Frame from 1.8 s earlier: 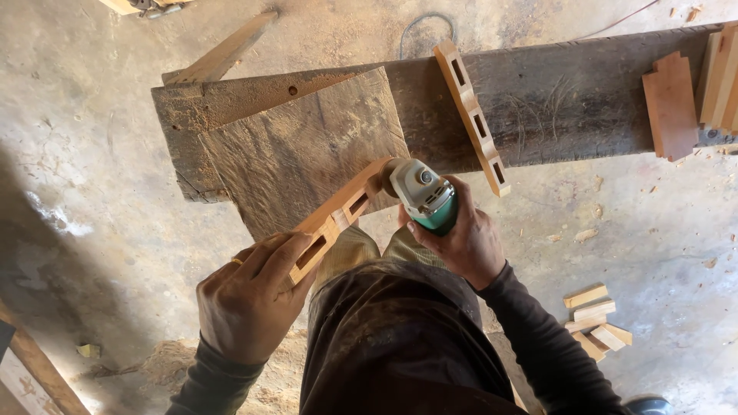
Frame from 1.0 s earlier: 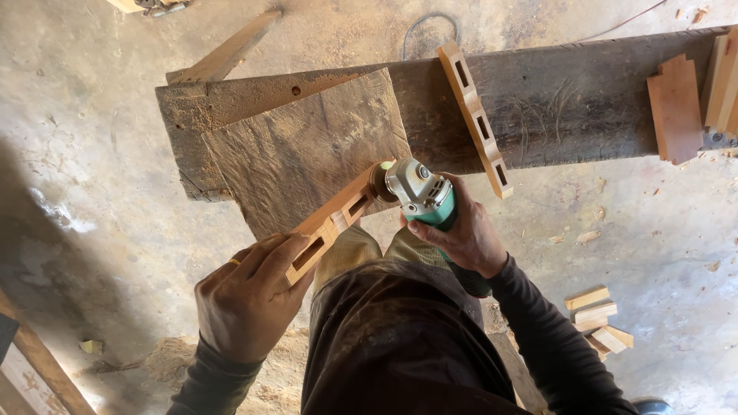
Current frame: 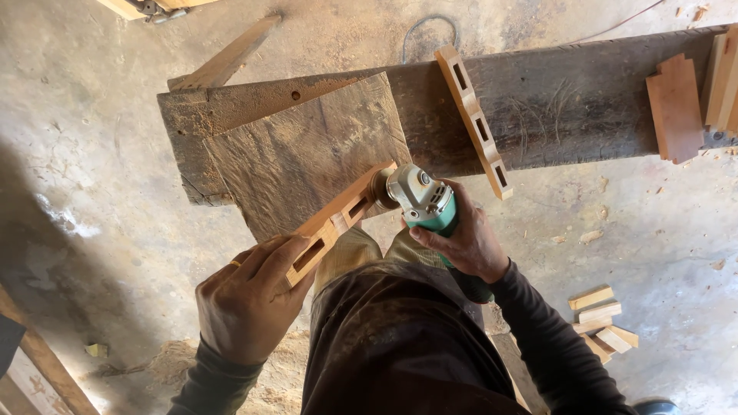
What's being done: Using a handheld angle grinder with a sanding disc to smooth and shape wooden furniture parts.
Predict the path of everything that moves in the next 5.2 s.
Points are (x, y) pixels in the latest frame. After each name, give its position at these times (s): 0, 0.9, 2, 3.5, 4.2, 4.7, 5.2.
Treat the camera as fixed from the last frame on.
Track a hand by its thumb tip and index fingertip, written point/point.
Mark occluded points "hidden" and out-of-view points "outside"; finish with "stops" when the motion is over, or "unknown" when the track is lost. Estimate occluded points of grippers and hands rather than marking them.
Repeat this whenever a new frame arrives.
left hand: (313, 265)/(301, 238) (313, 265)/(303, 237) (319, 265)/(308, 236) stops

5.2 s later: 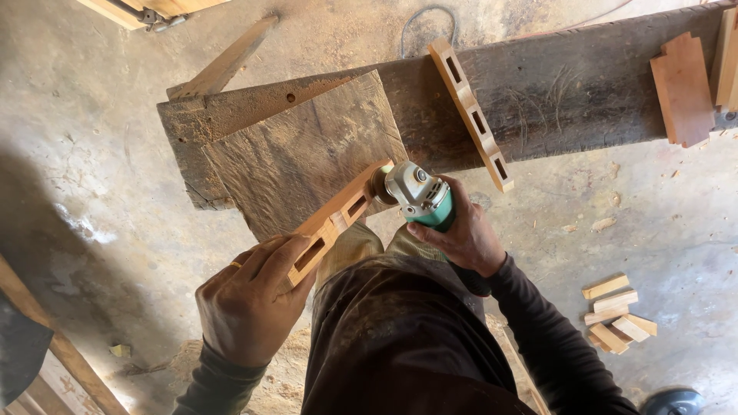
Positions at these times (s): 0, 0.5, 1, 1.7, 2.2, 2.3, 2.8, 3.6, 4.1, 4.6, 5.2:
green and silver angle grinder: (427, 203) (455, 199) (524, 227) (427, 202) (444, 193) (436, 195) (428, 190) (452, 189) (469, 212) (502, 225) (487, 229)
wooden rail with three mortise slots: (339, 216) (337, 213) (359, 168) (365, 175) (367, 175) (367, 176) (364, 177) (366, 175) (346, 186) (329, 184) (333, 213)
left hand: (315, 266)/(303, 236) (313, 282)/(299, 251) (329, 169)/(331, 149) (328, 196)/(322, 176) (330, 200)/(327, 173) (328, 200)/(327, 174) (330, 199)/(326, 174) (330, 201)/(326, 174) (318, 212)/(304, 189) (393, 161)/(377, 129) (298, 252)/(241, 209)
right hand: (410, 230)/(434, 179) (433, 228)/(473, 180) (500, 244)/(534, 210) (406, 224)/(447, 186) (418, 210)/(461, 180) (413, 211)/(455, 181) (407, 210)/(447, 176) (425, 208)/(469, 178) (441, 225)/(489, 203) (473, 235)/(521, 220) (463, 249)/(501, 208)

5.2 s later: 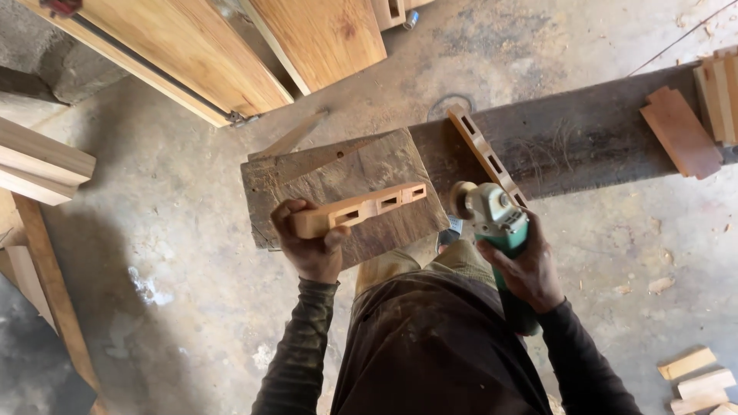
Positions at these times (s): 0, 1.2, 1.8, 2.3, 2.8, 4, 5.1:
green and silver angle grinder: (503, 228) (425, 228) (421, 231) (426, 232) (439, 229) stops
wooden rail with three mortise slots: (371, 204) (367, 225) (366, 227) (369, 226) (375, 226) stops
left hand: (345, 229)/(303, 204) (356, 268)/(325, 251) (358, 268)/(327, 252) (363, 266)/(332, 250) (372, 270)/(346, 251) (364, 268)/(339, 242) (358, 263)/(331, 245)
right hand: (484, 246)/(514, 212) (417, 259)/(429, 205) (413, 263)/(424, 205) (417, 264)/(433, 208) (425, 262)/(447, 205) (424, 257)/(450, 203) (433, 260)/(458, 207)

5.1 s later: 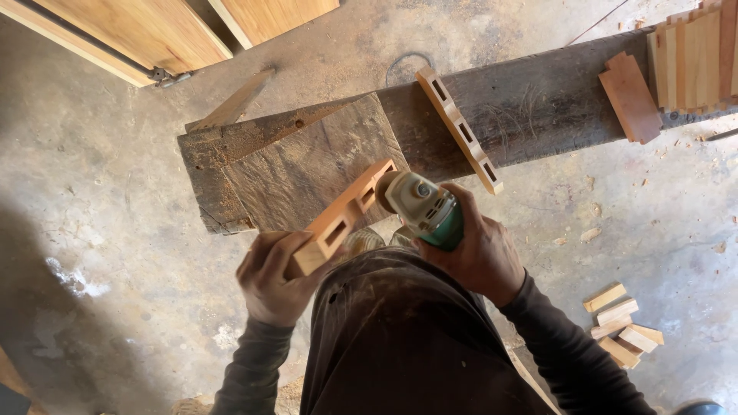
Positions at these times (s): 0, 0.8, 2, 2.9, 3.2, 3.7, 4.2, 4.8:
green and silver angle grinder: (429, 212) (381, 210) (355, 207) (359, 215) (368, 210) (386, 206) (382, 227) (439, 244)
wooden rail with three mortise slots: (352, 209) (347, 186) stops
left hand: (335, 253)/(303, 236) (308, 230)/(296, 215) (311, 234)/(298, 213) (313, 237)/(300, 213) (312, 236)/(299, 214) (312, 236)/(298, 216) (307, 239)/(296, 220) (364, 175)/(347, 144)
right hand: (417, 247)/(442, 188) (369, 235)/(392, 193) (343, 227)/(368, 189) (348, 237)/(371, 196) (356, 230)/(380, 192) (371, 228)/(397, 193) (368, 242)/(395, 208) (414, 253)/(452, 231)

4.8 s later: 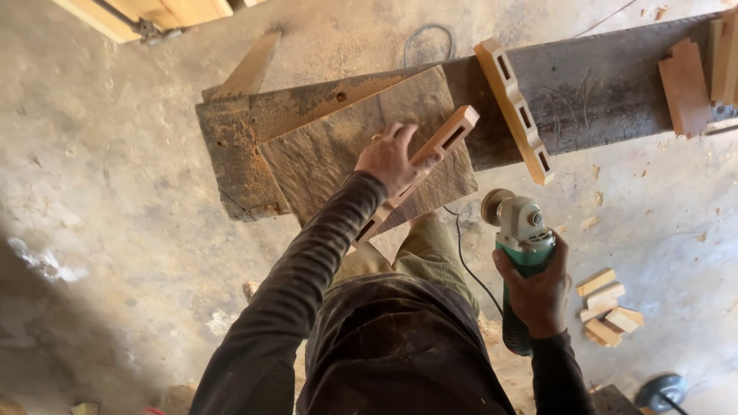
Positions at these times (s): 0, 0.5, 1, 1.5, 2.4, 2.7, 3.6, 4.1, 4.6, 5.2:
green and silver angle grinder: (525, 243) (539, 237) (554, 195) (510, 187) (489, 188) (490, 185) (490, 181) (496, 174) (491, 179) (489, 179)
wooden rail with three mortise slots: (409, 176) (398, 195) (433, 232) (413, 212) (403, 217) (407, 216) (411, 212) (412, 206) stops
left hand: (435, 162)/(406, 126) (343, 252)/(333, 232) (415, 277)/(384, 256) (402, 232)/(369, 227) (394, 232)/(359, 225) (401, 230)/(367, 222) (407, 228)/(371, 219) (406, 223)/(372, 214) stops
right hand: (496, 253)/(539, 229) (514, 251)/(550, 224) (538, 220)/(559, 179) (505, 212)/(510, 165) (480, 217)/(489, 166) (482, 216)/(501, 162) (479, 209)/(496, 157) (484, 205)/(508, 151) (482, 208)/(495, 158) (479, 211)/(499, 156)

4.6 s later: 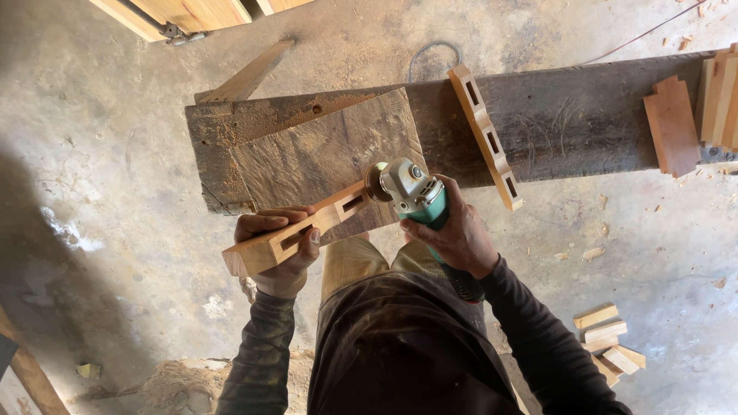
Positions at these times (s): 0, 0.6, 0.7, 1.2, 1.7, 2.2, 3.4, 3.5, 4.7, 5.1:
right hand: (405, 226)/(429, 180) (403, 229)/(432, 178) (404, 230)/(433, 180) (404, 232)/(432, 185) (408, 235)/(439, 184) (404, 235)/(434, 185) (408, 225)/(437, 176) (407, 225)/(436, 177) (410, 230)/(441, 185) (411, 231)/(444, 185)

